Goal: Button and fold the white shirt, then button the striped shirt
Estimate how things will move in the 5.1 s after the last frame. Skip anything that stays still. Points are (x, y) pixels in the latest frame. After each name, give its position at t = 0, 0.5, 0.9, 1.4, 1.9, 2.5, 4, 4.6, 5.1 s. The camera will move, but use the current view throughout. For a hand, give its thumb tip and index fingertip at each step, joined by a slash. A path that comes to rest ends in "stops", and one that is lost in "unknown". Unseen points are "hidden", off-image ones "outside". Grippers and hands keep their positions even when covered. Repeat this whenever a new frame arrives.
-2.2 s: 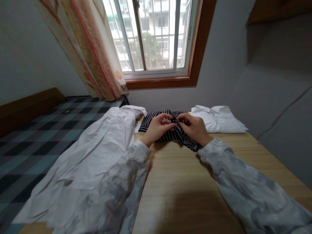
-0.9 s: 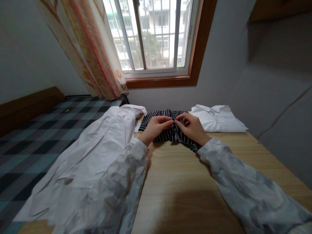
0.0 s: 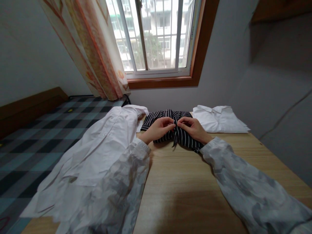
black shirt with white stripes: (175, 131) (176, 131) (176, 130) (176, 129) (175, 132) (180, 151) (185, 148) (187, 144) (186, 148)
left hand: (177, 126)/(176, 126) (180, 126)/(176, 127) (181, 126)/(177, 128) (177, 138)/(174, 141) (161, 123)/(155, 122) (153, 144)/(151, 144) (149, 120)/(143, 120) (138, 120)/(136, 120) (155, 122)/(148, 123)
right hand: (176, 124)/(177, 126) (178, 123)/(179, 126) (177, 123)/(178, 126) (180, 123)/(182, 127) (188, 130)/(185, 129) (198, 148)/(197, 145) (197, 117)/(199, 117) (205, 101)/(214, 102) (204, 120)/(206, 118)

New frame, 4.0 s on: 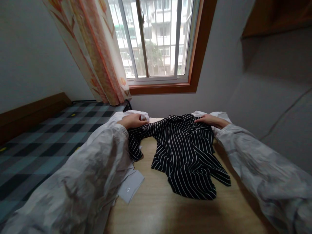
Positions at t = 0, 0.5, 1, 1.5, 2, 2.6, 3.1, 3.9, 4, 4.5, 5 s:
black shirt with white stripes: (183, 151) (185, 147) (184, 151) (183, 142) (183, 148) (182, 147) stops
left hand: (149, 124)/(143, 124) (139, 124)/(137, 124) (154, 126)/(148, 127) (148, 113)/(147, 115) (145, 126)/(144, 124) (141, 118)/(139, 115) (137, 118)/(135, 118) (140, 118)/(140, 114) (146, 119)/(145, 116) (153, 123)/(150, 122) (156, 118)/(153, 114)
right hand: (194, 121)/(196, 122) (202, 106)/(209, 107) (201, 124)/(203, 122) (203, 107)/(203, 106) (203, 119)/(208, 120) (206, 114)/(212, 115) unknown

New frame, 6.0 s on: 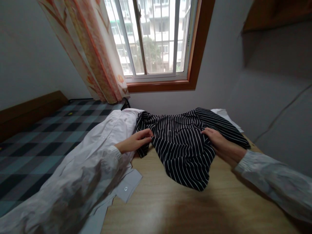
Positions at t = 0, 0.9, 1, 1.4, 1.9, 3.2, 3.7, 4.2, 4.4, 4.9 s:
black shirt with white stripes: (181, 142) (181, 136) (180, 136) (183, 134) (182, 143) (184, 141) (185, 144) stops
left hand: (153, 139)/(153, 140) (156, 151)/(157, 149) (154, 146)/(157, 146) (137, 128)/(136, 132) (157, 150)/(156, 145) (123, 104)/(121, 106) unknown
right hand: (200, 132)/(202, 135) (205, 151)/(199, 140) (204, 154)/(199, 145) (206, 127)/(206, 131) (198, 140)/(197, 134) (231, 105)/(232, 104) (218, 117)/(220, 115) (211, 118)/(214, 115) (213, 115)/(214, 114) (208, 113)/(208, 112)

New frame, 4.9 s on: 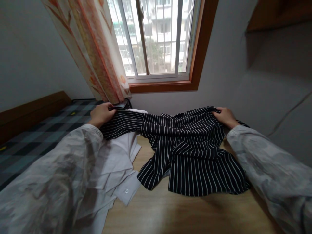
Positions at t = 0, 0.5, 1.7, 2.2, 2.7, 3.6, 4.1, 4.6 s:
black shirt with white stripes: (185, 144) (184, 143) (186, 147) (181, 151) (180, 151) (171, 158) stops
left hand: (118, 111)/(113, 110) (139, 118)/(136, 113) (155, 138)/(152, 134) (170, 119)/(168, 124) (166, 133)/(164, 134) (165, 133)/(159, 128) (161, 133)/(168, 131) (172, 124)/(173, 122)
right hand: (212, 112)/(211, 111) (202, 121)/(201, 116) unknown

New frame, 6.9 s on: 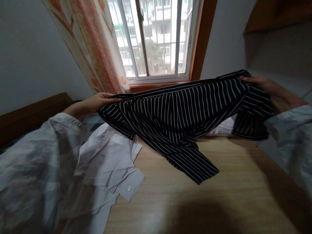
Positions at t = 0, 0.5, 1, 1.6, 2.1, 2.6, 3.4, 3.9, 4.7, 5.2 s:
black shirt with white stripes: (183, 116) (177, 136) (179, 138) (180, 137) (181, 137) (182, 139) (185, 132) (197, 163) (197, 163) (190, 170)
left hand: (120, 101)/(123, 102) (133, 109)/(128, 112) (128, 111)/(125, 113) (151, 160)/(158, 150) (134, 140)/(138, 142) (151, 168)/(161, 156) (150, 122)/(151, 125) (153, 132)/(150, 130) (152, 140)/(154, 135) (152, 176)/(151, 175)

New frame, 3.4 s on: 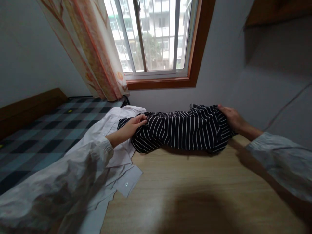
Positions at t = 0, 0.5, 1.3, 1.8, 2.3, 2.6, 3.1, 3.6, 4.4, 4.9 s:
black shirt with white stripes: (181, 130) (191, 159) (191, 159) (185, 165) (180, 167) (178, 166) (173, 163) (172, 164) (175, 163) (176, 163)
left hand: (148, 121)/(149, 123) (151, 130)/(148, 128) (150, 138)/(152, 133) (150, 171)/(149, 170) (163, 137)/(161, 127) (155, 123)/(152, 118) (143, 123)/(143, 120) (140, 121)/(135, 121) (138, 122)/(129, 119) (160, 123)/(159, 120)
right hand: (218, 106)/(212, 111) (215, 122)/(219, 116) (209, 131)/(209, 129) (207, 163)/(208, 162) (187, 128)/(185, 120) (182, 117)/(179, 107) (180, 106)/(181, 101) (172, 123)/(171, 114) (168, 134)/(165, 124) (170, 124)/(166, 126)

